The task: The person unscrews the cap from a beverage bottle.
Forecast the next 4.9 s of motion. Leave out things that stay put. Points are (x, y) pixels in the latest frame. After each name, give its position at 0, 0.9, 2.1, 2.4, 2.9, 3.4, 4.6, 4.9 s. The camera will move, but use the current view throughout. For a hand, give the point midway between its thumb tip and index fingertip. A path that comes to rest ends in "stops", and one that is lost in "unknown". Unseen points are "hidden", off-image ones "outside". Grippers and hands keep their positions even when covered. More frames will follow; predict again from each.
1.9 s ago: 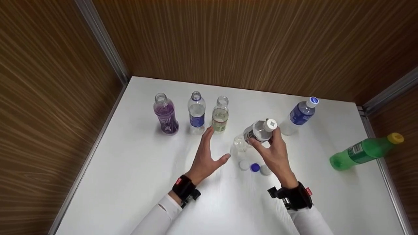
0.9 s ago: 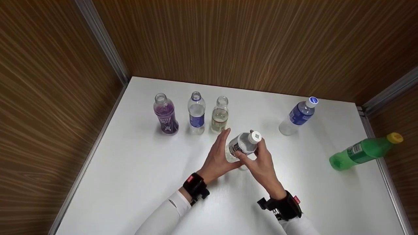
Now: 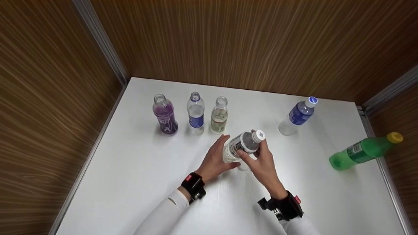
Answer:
clear bottle with black-and-white label: (240, 146) (242, 145) (233, 148) (234, 149) (233, 151) (232, 152) (232, 158) (230, 153)
small white cap with printed top: (259, 136) (263, 136) (258, 144) (257, 146) (255, 148) stops
left hand: (238, 148) (236, 151) (221, 146) (222, 147) (232, 146) (231, 150) (233, 160) (229, 151)
right hand: (249, 140) (250, 140) (261, 139) (259, 141) (258, 142) (258, 142) (256, 146) (258, 143)

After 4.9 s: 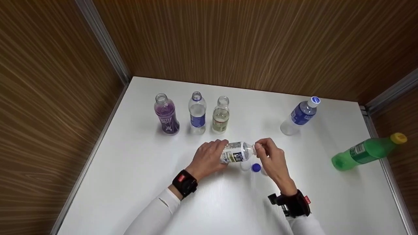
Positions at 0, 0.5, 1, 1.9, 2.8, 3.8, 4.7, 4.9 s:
right hand: (260, 143) (258, 144) (257, 144) (255, 148) stops

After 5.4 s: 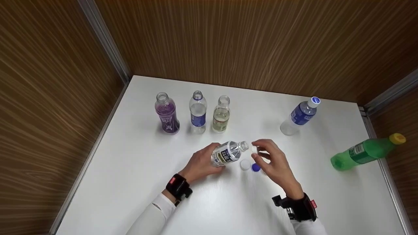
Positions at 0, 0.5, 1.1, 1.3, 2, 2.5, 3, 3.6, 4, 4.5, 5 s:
clear bottle with black-and-white label: (225, 154) (218, 148) (218, 148) (217, 148) (218, 148) (220, 147) (222, 146) (223, 142) (223, 143) (230, 147) (231, 148)
small white cap with printed top: (255, 149) (243, 156) (233, 161) stops
left hand: (226, 155) (222, 149) stops
right hand: (255, 149) (244, 155) (235, 159) (235, 161) (235, 164) (234, 165) (236, 155) (234, 156) (243, 151) (243, 141) (241, 141)

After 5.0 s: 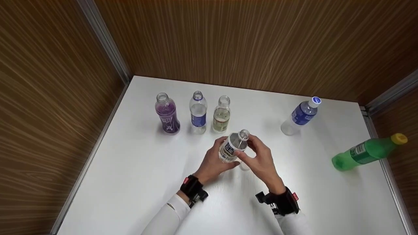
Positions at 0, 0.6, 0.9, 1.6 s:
clear bottle with black-and-white label: (231, 148) (249, 127) (253, 117) (252, 116)
left hand: (237, 148) (224, 151) (220, 154) (217, 154)
right hand: (242, 141) (262, 118) (264, 107) (261, 106)

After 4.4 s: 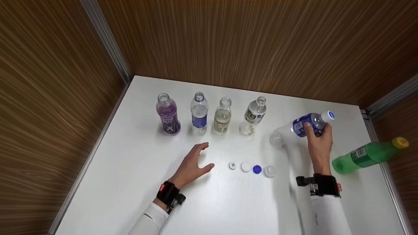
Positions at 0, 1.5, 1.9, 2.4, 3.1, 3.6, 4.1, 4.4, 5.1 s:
wide clear bottle with blue label: (300, 129) (244, 150) (241, 151) (241, 152) (235, 155) (234, 157) (235, 158) (235, 160) (239, 168)
white cap with blue top: (329, 116) (268, 136) (262, 137) (261, 138) (255, 144) (254, 149) (255, 151) (256, 152) (258, 159)
left hand: (215, 152) (239, 154) (240, 154) (238, 156) (232, 158) (230, 159) (230, 160) (232, 163) (237, 175)
right hand: (318, 120) (259, 141) (253, 142) (253, 143) (266, 139) (258, 142) (258, 145) (258, 146) (261, 152)

